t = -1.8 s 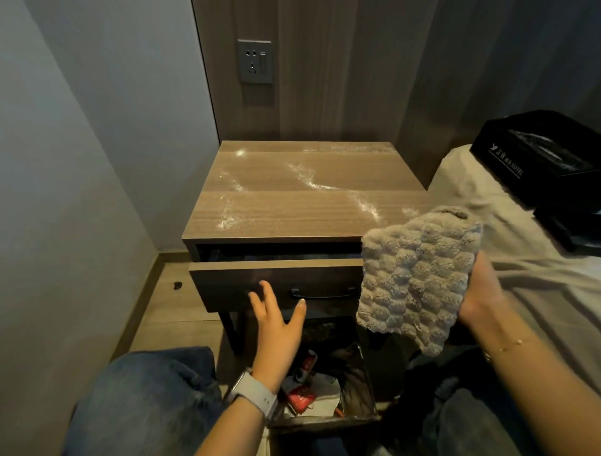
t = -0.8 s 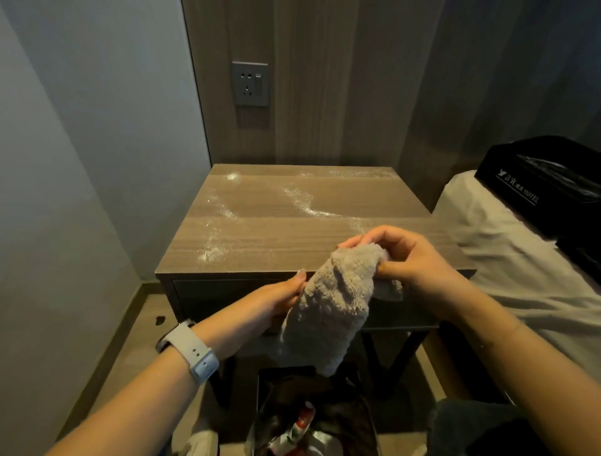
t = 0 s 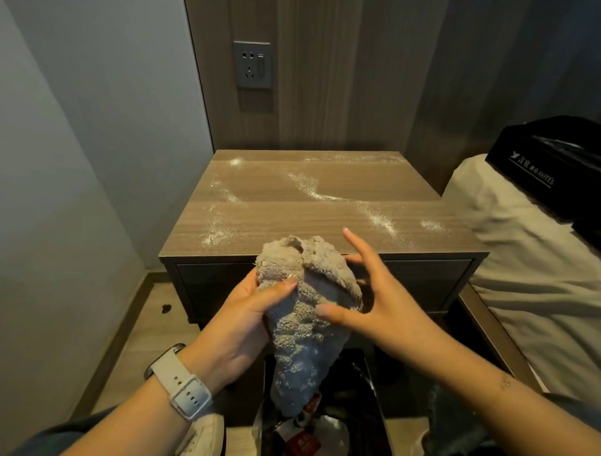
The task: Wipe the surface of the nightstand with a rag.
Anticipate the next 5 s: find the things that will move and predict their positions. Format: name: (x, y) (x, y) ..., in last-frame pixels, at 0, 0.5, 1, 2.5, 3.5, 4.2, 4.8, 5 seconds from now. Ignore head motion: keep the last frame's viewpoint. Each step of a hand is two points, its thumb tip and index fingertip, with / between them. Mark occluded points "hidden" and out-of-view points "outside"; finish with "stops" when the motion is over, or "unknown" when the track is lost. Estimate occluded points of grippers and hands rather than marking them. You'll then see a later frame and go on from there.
grey textured rag: (305, 315) (303, 293) (340, 255) (330, 253) (384, 181) (398, 208) (395, 177) (399, 192)
left hand: (298, 282)/(300, 265) (270, 269)/(286, 260) (298, 213)/(310, 203) (312, 222)/(302, 204) (189, 218)/(184, 209) (177, 212)/(177, 218) (185, 201)/(185, 212) (184, 203)/(189, 218)
right hand: (320, 312)/(338, 231) (346, 246)/(322, 260) (380, 183)/(363, 191) (350, 217)/(349, 208) (395, 187)/(394, 162) (403, 208)/(406, 213) (395, 170)/(400, 175) (398, 188)/(408, 195)

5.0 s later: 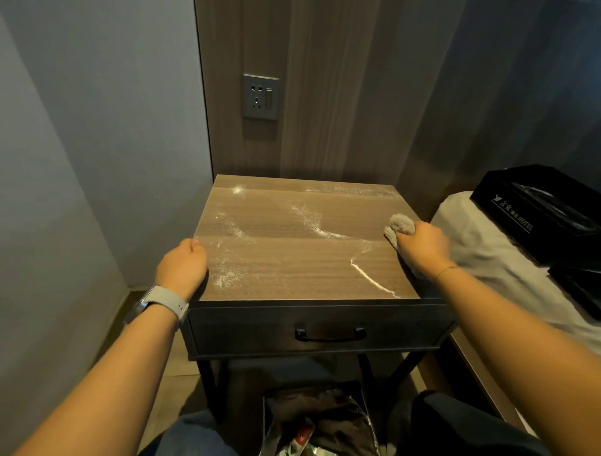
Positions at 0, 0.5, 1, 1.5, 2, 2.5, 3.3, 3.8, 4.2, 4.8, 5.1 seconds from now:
grey textured rag: (400, 233) (370, 223) (365, 207) (391, 191) (359, 186) (357, 179) (308, 202) (319, 184) (261, 180) (253, 177) (235, 187)
left hand: (191, 239)/(193, 252) (207, 223)/(197, 235) (203, 212)/(207, 221) (203, 199)/(204, 219) (203, 200)/(207, 223) (202, 201)/(208, 223) (205, 208)/(207, 220) (208, 216)/(207, 230) (204, 228)/(201, 217) (194, 238)/(199, 226) (193, 237)/(197, 225)
right hand: (399, 230)/(407, 236) (361, 215)/(367, 221) (363, 203)/(369, 209) (385, 181)/(388, 184) (359, 190)/(363, 189) (355, 174)/(355, 174) (299, 201)/(294, 198) (313, 181)/(310, 175) (256, 182)/(256, 178) (247, 173)/(244, 168) (230, 188)/(227, 184)

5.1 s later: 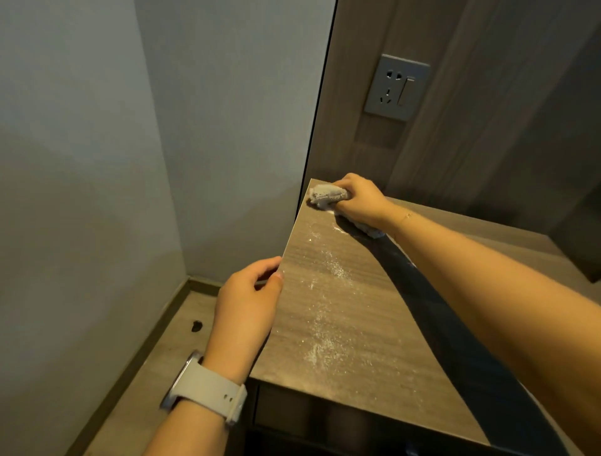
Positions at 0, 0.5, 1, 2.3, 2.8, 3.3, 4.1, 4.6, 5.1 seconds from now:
grey textured rag: (335, 201) (353, 185) (325, 216) (332, 264) (341, 188) (307, 229) (321, 289) (323, 328) (318, 348)
left hand: (281, 267)/(289, 251) (272, 270)/(281, 252) (274, 272)/(282, 255) (277, 295)/(284, 275) (272, 300)/(279, 279) (271, 301)/(280, 281) (246, 352)/(260, 329) (243, 349)/(254, 326) (241, 352)/(261, 336)
right hand: (330, 202)/(325, 195) (346, 181)/(343, 175) (317, 218)/(310, 207) (329, 260)/(316, 246) (342, 182)/(334, 180) (296, 230)/(293, 224) (316, 281)/(293, 281) (324, 322)/(297, 331) (340, 335)/(293, 355)

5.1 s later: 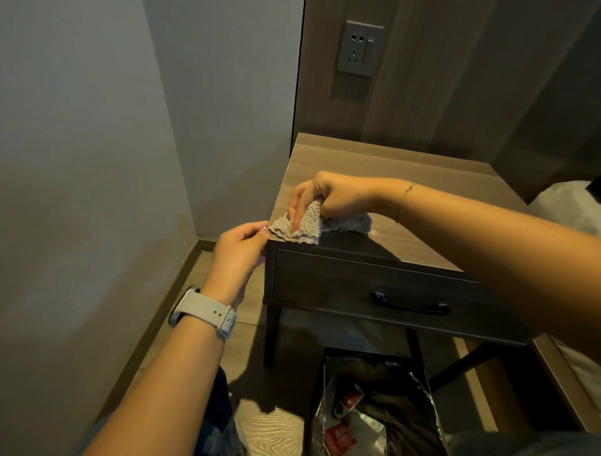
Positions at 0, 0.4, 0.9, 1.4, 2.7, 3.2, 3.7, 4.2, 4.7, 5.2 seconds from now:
grey textured rag: (312, 223) (365, 183) (413, 169) (393, 217) (405, 215) (349, 223) (458, 194) (444, 233) (533, 230) (423, 253)
left hand: (262, 229)/(274, 220) (272, 206)/(287, 211) (283, 196)/(282, 192) (286, 200)/(284, 192) (283, 203)/(298, 197) (281, 205)/(297, 197) (308, 209)/(304, 201) (318, 212)/(314, 198) (340, 225)/(341, 209) (336, 226)/(342, 213)
right hand: (325, 215)/(296, 228) (368, 182)/(348, 184) (416, 171)/(406, 166) (389, 213)/(374, 211) (404, 212)/(382, 208) (356, 220)/(331, 212) (458, 198)/(437, 184) (445, 235)/(432, 221) (533, 226)/(517, 214) (445, 266)/(420, 233)

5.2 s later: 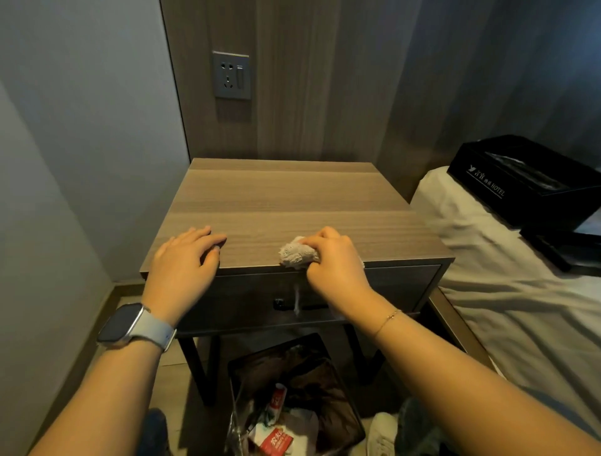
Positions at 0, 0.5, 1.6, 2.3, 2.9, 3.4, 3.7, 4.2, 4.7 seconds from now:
grey textured rag: (302, 253) (301, 227) (182, 240) (183, 253) (360, 211) (308, 188) (351, 181) (298, 177) (323, 162)
left hand: (217, 245)/(225, 230) (198, 258)/(202, 241) (144, 265)/(152, 248) (147, 263)/(145, 247) (189, 212)/(174, 203) (176, 206)/(170, 222) (171, 197)/(172, 221) (182, 190)/(181, 212) (183, 190)/(189, 206)
right hand: (321, 261)/(298, 236) (312, 231)/(300, 216) (197, 237)/(172, 233) (190, 254)/(165, 248) (354, 210)/(348, 205) (300, 187)/(294, 183) (352, 181)/(351, 179) (292, 173)/(287, 169) (323, 160)/(323, 158)

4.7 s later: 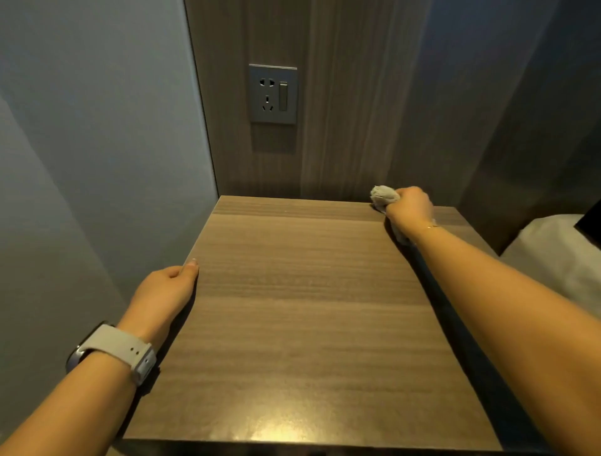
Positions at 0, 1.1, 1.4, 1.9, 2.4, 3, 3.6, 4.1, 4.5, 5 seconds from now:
grey textured rag: (388, 207) (184, 327) (210, 436) (178, 353) (179, 436) outside (427, 407) (546, 346) (417, 386) (494, 328)
left hand: (195, 254)/(203, 274) (134, 346)/(158, 314) (106, 400)/(128, 357) (105, 406)/(123, 373) (96, 413)/(122, 380) (200, 434)/(204, 373) (295, 397)/(297, 359) (296, 395)/(297, 354) (294, 389)/(298, 355) (292, 393)/(295, 359)
right hand: (389, 206)/(388, 201) (161, 333)/(167, 322) (187, 454)/(181, 434) (162, 358)/(160, 342) (197, 439)/(145, 412) outside/(425, 444) (449, 448)/(425, 382) (570, 373)/(559, 336) (437, 411)/(423, 365) (496, 333)/(492, 321)

